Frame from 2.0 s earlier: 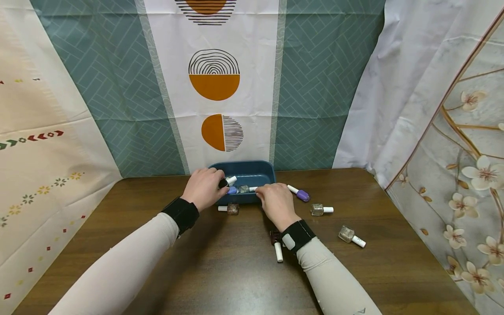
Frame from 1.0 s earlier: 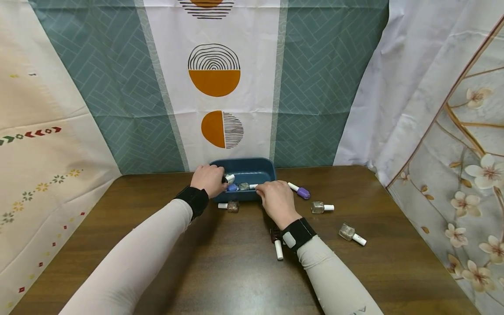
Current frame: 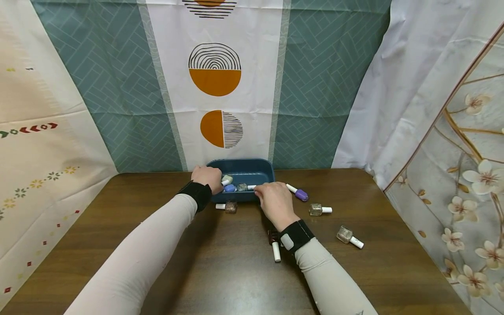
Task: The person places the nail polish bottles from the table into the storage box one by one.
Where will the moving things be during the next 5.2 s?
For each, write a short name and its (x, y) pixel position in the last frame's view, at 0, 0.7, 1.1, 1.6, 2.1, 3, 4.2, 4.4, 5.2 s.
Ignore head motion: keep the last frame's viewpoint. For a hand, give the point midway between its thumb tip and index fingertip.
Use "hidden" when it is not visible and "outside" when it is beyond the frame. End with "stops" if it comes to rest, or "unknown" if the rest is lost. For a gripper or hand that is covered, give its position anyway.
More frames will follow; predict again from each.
left hand: (216, 188) (216, 188) (218, 185) (222, 179) (223, 178) (222, 190) (226, 211) (224, 213) (220, 214)

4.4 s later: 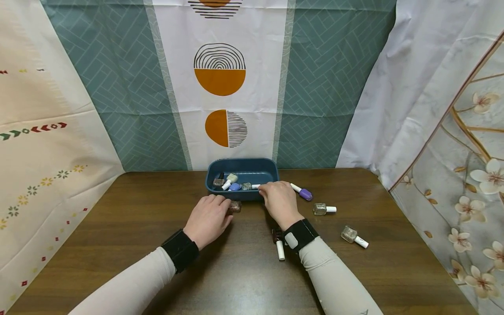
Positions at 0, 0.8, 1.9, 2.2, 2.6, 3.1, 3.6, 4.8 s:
pinkish glitter nail polish bottle with white cap: (235, 207) (233, 206) (234, 209) (233, 211) (234, 208) (232, 198) (234, 184) (233, 182)
left hand: (228, 211) (224, 213) (225, 214) (224, 215) (224, 214) (223, 204) (224, 189) (225, 185)

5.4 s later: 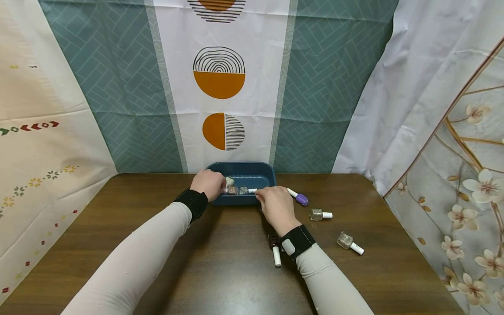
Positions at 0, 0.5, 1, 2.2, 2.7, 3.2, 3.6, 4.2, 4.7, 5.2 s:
right hand: (253, 196) (253, 196) (253, 196) (254, 196) (253, 197) (253, 196) (253, 196) (261, 196) (276, 211) (287, 225)

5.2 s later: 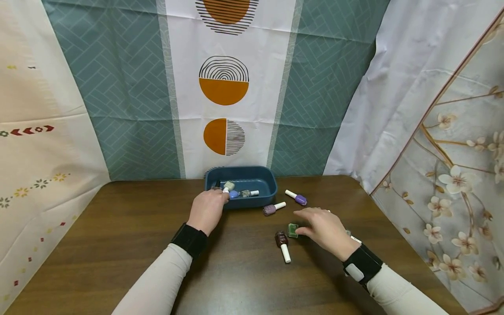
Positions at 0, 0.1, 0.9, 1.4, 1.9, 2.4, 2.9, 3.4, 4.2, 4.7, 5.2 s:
green nail polish bottle with black cap: (295, 230) (295, 230) (295, 230) (296, 231) (295, 231) (296, 231) (296, 227) (292, 216) (275, 194) (262, 186) (253, 187)
right hand: (293, 223) (295, 226) (301, 232) (301, 235) (300, 235) (300, 235) (302, 231) (298, 220) (280, 198) (266, 190) (257, 190)

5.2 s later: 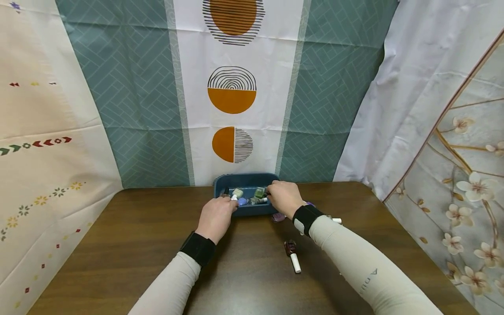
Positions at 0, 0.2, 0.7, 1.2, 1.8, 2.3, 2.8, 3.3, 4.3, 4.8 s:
right hand: (265, 197) (262, 198) (260, 201) (260, 202) (260, 202) (263, 196) (266, 198) (273, 208) (283, 244) (285, 256)

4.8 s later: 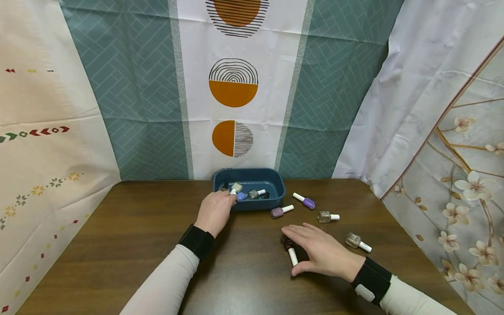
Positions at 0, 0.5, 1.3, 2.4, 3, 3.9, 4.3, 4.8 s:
dark red nail polish bottle with white cap: (290, 249) (290, 249) (291, 250) (286, 216) (278, 196) (270, 184) (272, 185) (273, 188)
right hand: (284, 251) (285, 253) (284, 252) (279, 217) (272, 196) (263, 184) (265, 185) (266, 188)

